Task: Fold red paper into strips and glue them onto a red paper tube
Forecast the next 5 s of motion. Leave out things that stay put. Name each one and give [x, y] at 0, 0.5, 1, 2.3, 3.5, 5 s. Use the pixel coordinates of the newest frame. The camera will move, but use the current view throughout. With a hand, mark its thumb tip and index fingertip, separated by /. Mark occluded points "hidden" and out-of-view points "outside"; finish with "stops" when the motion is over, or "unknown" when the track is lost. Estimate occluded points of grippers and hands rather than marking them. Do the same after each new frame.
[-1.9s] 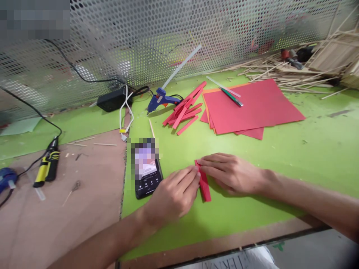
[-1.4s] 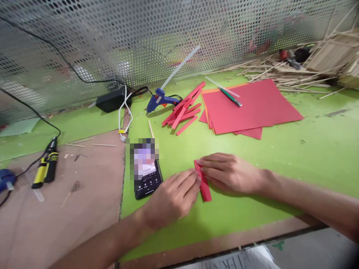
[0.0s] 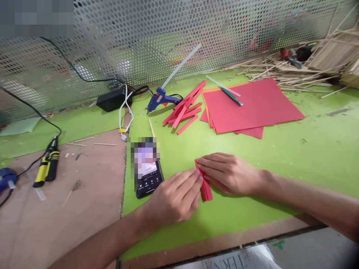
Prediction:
left hand: [198, 195]/[205, 181] [197, 197]/[204, 186] [200, 198]/[205, 191] [214, 237]/[216, 224] [201, 193]/[204, 178] [196, 176]/[200, 173]
right hand: [206, 178]/[197, 170] [205, 179]/[197, 170] [206, 178]/[198, 170] [203, 179]/[198, 170] [205, 185]/[200, 175] [209, 176]/[207, 175]

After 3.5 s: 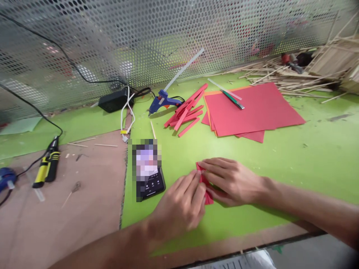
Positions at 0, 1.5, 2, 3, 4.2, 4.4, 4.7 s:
folded red paper strip: [205, 183] [204, 182] [206, 183] [207, 179] [209, 185] [209, 190] [209, 189]
left hand: [203, 196]/[205, 180] [197, 179]/[201, 176] [199, 192]/[200, 192] [204, 183]/[203, 182] [206, 187]/[208, 188] [208, 193]/[208, 196] [207, 193]/[208, 194]
right hand: [206, 187]/[201, 177] [210, 179]/[208, 177] [212, 190]/[222, 194] [211, 180]/[213, 179] [215, 187]/[218, 193] [214, 194]/[214, 195] [214, 193]/[215, 194]

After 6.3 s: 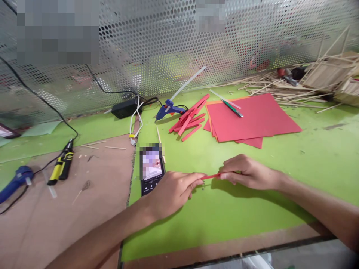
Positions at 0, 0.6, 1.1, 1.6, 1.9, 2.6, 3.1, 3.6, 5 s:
folded red paper strip: [210, 177] [207, 170] [189, 128] hidden hidden hidden hidden hidden hidden
blue hot glue gun: [169, 109] [169, 109] [169, 109] [169, 109] [169, 109] [171, 108] [170, 101] stops
left hand: [201, 181]/[208, 178] [197, 175]/[203, 170] [185, 135]/[186, 131] [220, 172]/[216, 174] [224, 186]/[223, 184] [228, 194]/[226, 192] [152, 115]/[149, 124] [151, 119]/[151, 119] [154, 121]/[154, 123]
right hand: [221, 178]/[227, 187] [220, 169]/[218, 171] [221, 164]/[218, 168] [212, 146]/[210, 146] [192, 113]/[185, 107] [183, 113]/[178, 110] [182, 108]/[179, 104] [179, 109]/[178, 106] [177, 112]/[177, 107]

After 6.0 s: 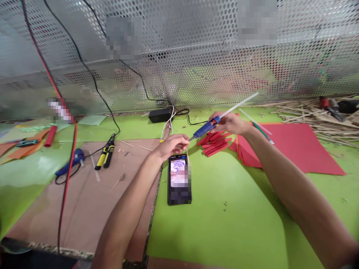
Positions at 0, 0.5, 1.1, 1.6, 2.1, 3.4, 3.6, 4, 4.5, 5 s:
blue hot glue gun: [209, 127] [215, 119] [206, 120] [196, 123] stops
bunch of folded red paper strips: [215, 143] [215, 143] [215, 143] [215, 143] [215, 143] [226, 148] [226, 150] [226, 150] [225, 153] [223, 156]
left hand: [190, 143]/[187, 144] [178, 135]/[176, 136] [171, 127]/[174, 126] [170, 122]/[171, 120] [186, 131]/[189, 128] [215, 156]/[213, 138] [213, 154]/[211, 141] [215, 149]/[213, 149] [216, 150]/[215, 150] [204, 135]/[203, 136]
right hand: [210, 133]/[211, 124] [217, 126]/[219, 117] [207, 126]/[208, 121] [200, 128]/[199, 123] [227, 122]/[223, 122] [234, 144]/[228, 139] [238, 145]/[234, 144] [236, 146]/[231, 145] [233, 136]/[226, 135] [223, 151]/[214, 146]

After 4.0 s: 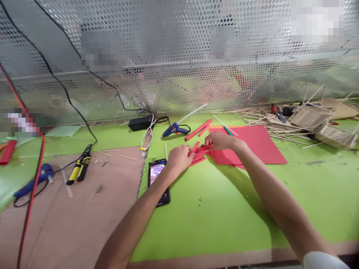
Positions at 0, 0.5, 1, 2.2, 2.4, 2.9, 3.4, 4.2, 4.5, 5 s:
red paper tube: [199, 130] [199, 130] [199, 130] [199, 130] [198, 130] [195, 128] [193, 130] [186, 137] [182, 142] [187, 165]
bunch of folded red paper strips: [199, 152] [198, 155] [195, 158] [201, 145] [199, 145] [199, 145] [199, 145] [199, 145] hidden hidden
folded red paper strip: hidden hidden [183, 136] [170, 141] [165, 139] [165, 136] [169, 142] [158, 149] [153, 144] [162, 149]
left hand: [193, 152]/[192, 152] [194, 153]/[194, 153] [181, 141]/[181, 141] [175, 143]/[175, 143] [173, 142]/[169, 142] [167, 137]/[162, 135] [180, 143]/[178, 142] [176, 145]/[173, 138] [174, 141]/[171, 135] [185, 150]/[178, 142]
right hand: [211, 148]/[207, 148] [208, 140]/[203, 139] [200, 153]/[193, 150] [201, 138]/[195, 136] [196, 137]/[190, 135] [193, 135]/[188, 133] [193, 140]/[189, 137] [196, 138]/[193, 133] [185, 151]/[186, 145] [185, 148]/[187, 150]

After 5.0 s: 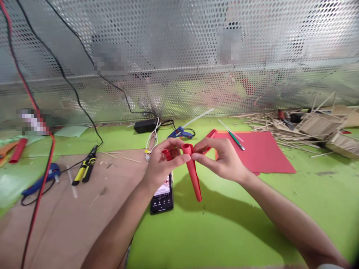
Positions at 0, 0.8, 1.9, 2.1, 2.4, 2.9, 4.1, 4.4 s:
red paper tube: [193, 173] [192, 176] [195, 173] [197, 176] [196, 176] [193, 177] [195, 180] [195, 183]
folded red paper strip: [168, 155] [168, 155] [172, 155] [173, 155] [171, 155] [172, 155] [176, 159] [175, 157]
left hand: [191, 156]/[184, 148] [193, 157]/[186, 148] [195, 154]/[192, 149] [195, 154]/[192, 149] [192, 153]/[189, 149] [194, 155]/[191, 149] [199, 158]/[195, 156] [194, 155]/[193, 155]
right hand: [191, 155]/[193, 156] [195, 151]/[193, 154] [198, 148]/[196, 153] [198, 149]/[196, 154] [200, 147]/[197, 150] [197, 149]/[194, 151] [200, 154]/[200, 156] [200, 149]/[200, 152]

